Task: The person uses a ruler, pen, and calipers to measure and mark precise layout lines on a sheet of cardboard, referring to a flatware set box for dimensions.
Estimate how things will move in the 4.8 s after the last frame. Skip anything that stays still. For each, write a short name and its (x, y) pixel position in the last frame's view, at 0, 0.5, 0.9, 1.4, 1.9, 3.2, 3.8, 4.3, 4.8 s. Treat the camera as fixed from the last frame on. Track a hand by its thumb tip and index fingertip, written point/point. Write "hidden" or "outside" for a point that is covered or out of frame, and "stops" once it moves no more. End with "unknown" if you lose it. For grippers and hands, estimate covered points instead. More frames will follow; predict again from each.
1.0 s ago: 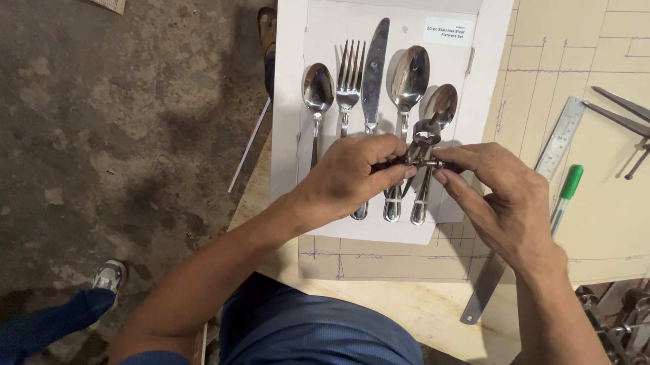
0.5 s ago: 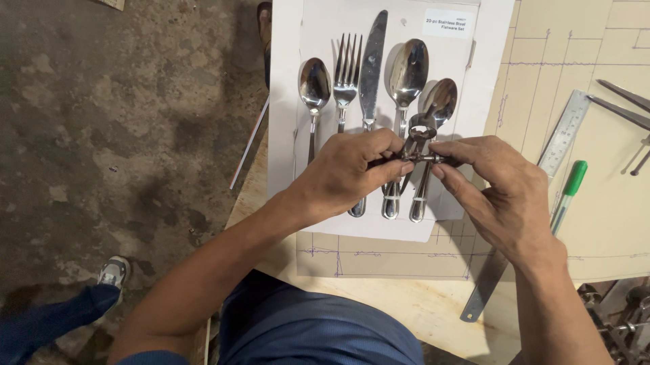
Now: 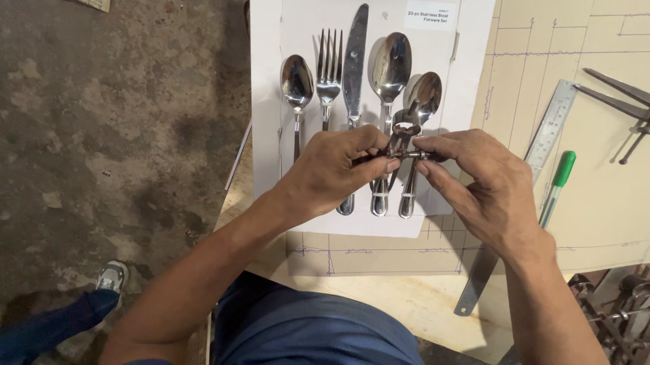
small metal spring calipers: (400, 150) (400, 150) (409, 251) (392, 261) (390, 255) (390, 254) (392, 255) (418, 251) (399, 155)
left hand: (394, 168)/(382, 165) (392, 168)/(383, 167) (398, 246)/(398, 234) (372, 240)/(380, 227) (371, 234)/(376, 220) (382, 243)/(391, 234) (379, 242)/(393, 232) (392, 235)/(398, 222) (394, 172)/(387, 167)
right hand: (419, 169)/(423, 140) (415, 170)/(419, 139) (407, 279)/(407, 241) (389, 279)/(384, 269) (386, 273)/(380, 261) (396, 268)/(403, 243) (405, 261)/(415, 246) (421, 250)/(430, 230) (417, 171)/(416, 144)

